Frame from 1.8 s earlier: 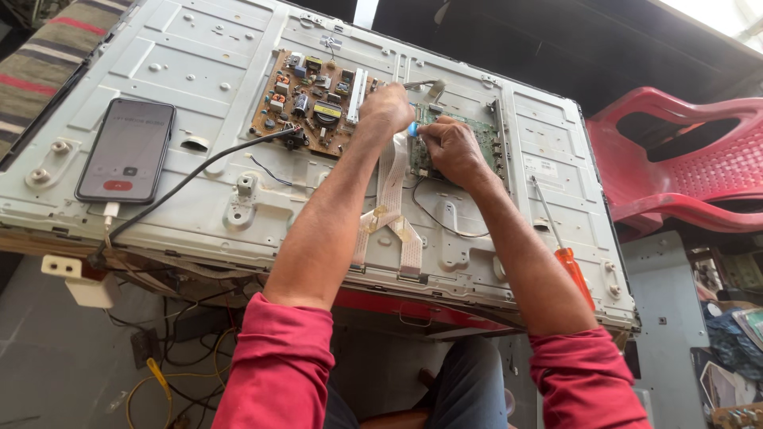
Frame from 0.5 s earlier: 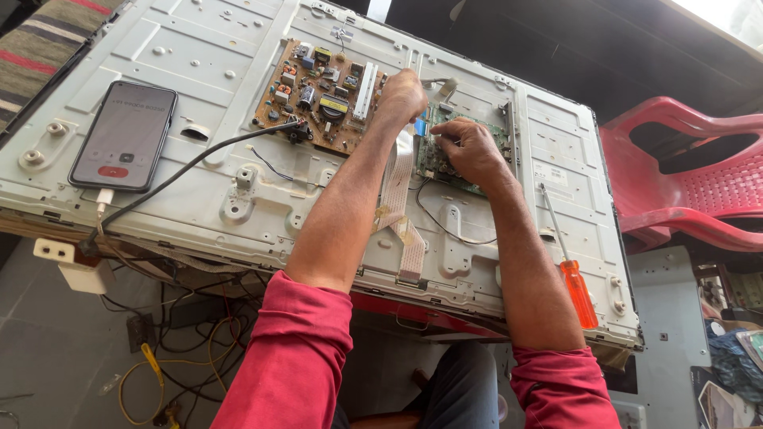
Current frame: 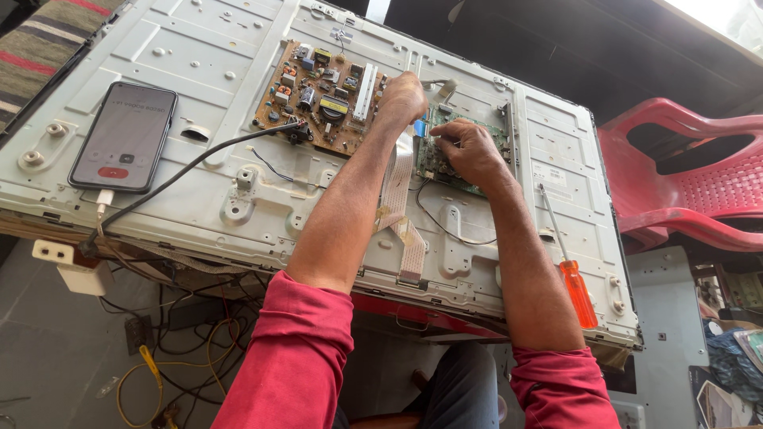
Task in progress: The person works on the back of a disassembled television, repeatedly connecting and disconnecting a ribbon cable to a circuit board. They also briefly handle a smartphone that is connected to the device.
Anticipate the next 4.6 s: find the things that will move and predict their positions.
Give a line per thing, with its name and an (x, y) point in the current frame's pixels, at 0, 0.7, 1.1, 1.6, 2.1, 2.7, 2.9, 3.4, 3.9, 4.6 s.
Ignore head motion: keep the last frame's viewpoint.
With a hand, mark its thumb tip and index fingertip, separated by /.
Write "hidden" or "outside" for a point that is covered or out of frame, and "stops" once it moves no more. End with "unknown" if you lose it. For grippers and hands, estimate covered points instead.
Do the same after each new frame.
white flat ribbon cable with blue tab: (399, 175) (398, 176) (398, 175) (400, 176) (394, 172) (393, 174) (396, 175) (396, 176) (400, 175) (418, 179)
left hand: (421, 110)/(418, 100) (421, 107)/(417, 97) (423, 106)/(418, 96) (426, 99)/(419, 91) (417, 100)/(414, 91) (419, 97)/(414, 94) (419, 96)/(414, 93) (422, 98)/(417, 93) (423, 99)/(418, 93) (437, 94)/(430, 95)
right hand: (437, 140)/(431, 134) (436, 140)/(431, 135) (435, 142)/(431, 135) (444, 129)/(442, 113) (442, 131)/(445, 100) (441, 134)/(444, 99) (440, 133)/(446, 97) (440, 133)/(445, 97) (441, 134)/(446, 98) (453, 133)/(457, 98)

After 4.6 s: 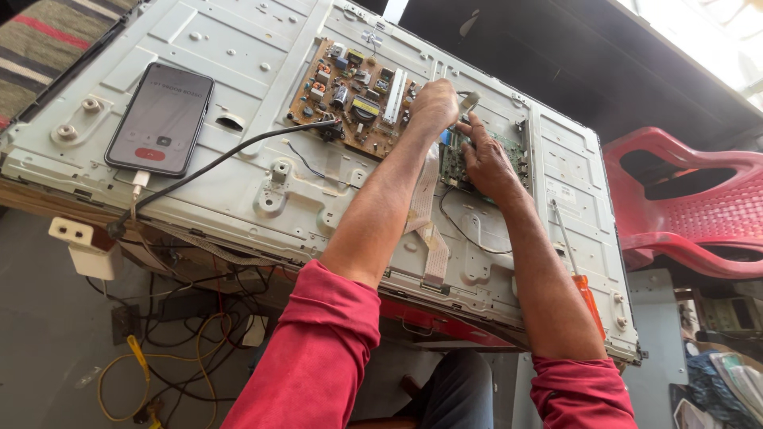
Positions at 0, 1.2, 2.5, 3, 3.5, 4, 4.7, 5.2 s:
white flat ribbon cable with blue tab: (426, 186) (426, 185) (411, 184) (405, 181) (397, 173) (393, 175) (391, 160) (391, 163)
left hand: (452, 105)/(445, 105) (455, 107)/(443, 103) (444, 109)/(433, 104) (434, 102)/(430, 99) (430, 105)/(426, 106) (426, 114)/(429, 114) (417, 106)/(430, 100) (420, 102)/(431, 93)
right hand: (465, 144)/(471, 110) (464, 146)/(467, 111) (473, 147)/(445, 119) (462, 135)/(458, 104) (456, 149)/(449, 125) (456, 211)/(455, 187) (452, 217)/(448, 198) unknown

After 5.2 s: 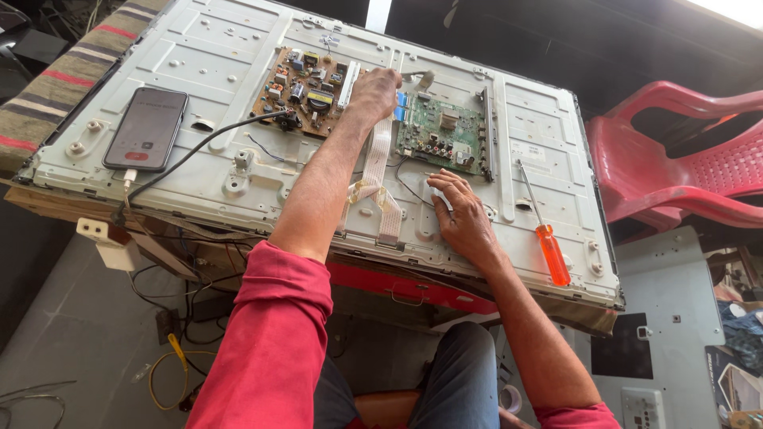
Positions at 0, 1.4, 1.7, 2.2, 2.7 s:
left hand: (395, 93)/(405, 83) (394, 84)/(390, 82) (393, 85)/(387, 84) (392, 81)/(386, 87) (390, 86)/(385, 90)

